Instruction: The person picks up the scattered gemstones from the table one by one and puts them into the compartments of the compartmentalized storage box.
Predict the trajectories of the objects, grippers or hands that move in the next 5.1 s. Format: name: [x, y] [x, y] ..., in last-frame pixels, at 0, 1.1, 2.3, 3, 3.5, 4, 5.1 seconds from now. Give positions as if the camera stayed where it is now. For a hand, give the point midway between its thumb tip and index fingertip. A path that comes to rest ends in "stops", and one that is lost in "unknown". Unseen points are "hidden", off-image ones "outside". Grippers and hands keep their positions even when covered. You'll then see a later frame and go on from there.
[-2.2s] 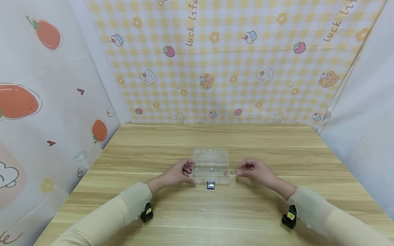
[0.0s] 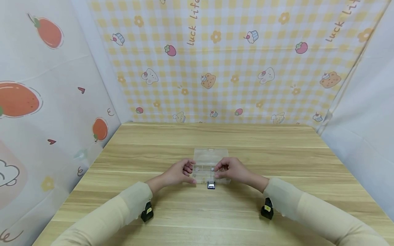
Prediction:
right hand: [213, 175] [223, 171] [239, 163] [240, 166] stops

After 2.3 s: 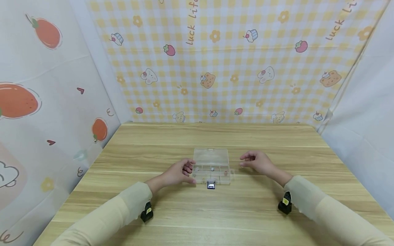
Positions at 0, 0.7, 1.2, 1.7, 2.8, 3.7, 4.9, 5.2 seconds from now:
small pale gemstone: [242, 167] [242, 167] [242, 166] [242, 167] [241, 166] [236, 166] [226, 173] [226, 175]
right hand: [239, 163] [240, 166] [240, 167] [239, 168] [239, 168] [235, 166] [225, 175] [224, 177]

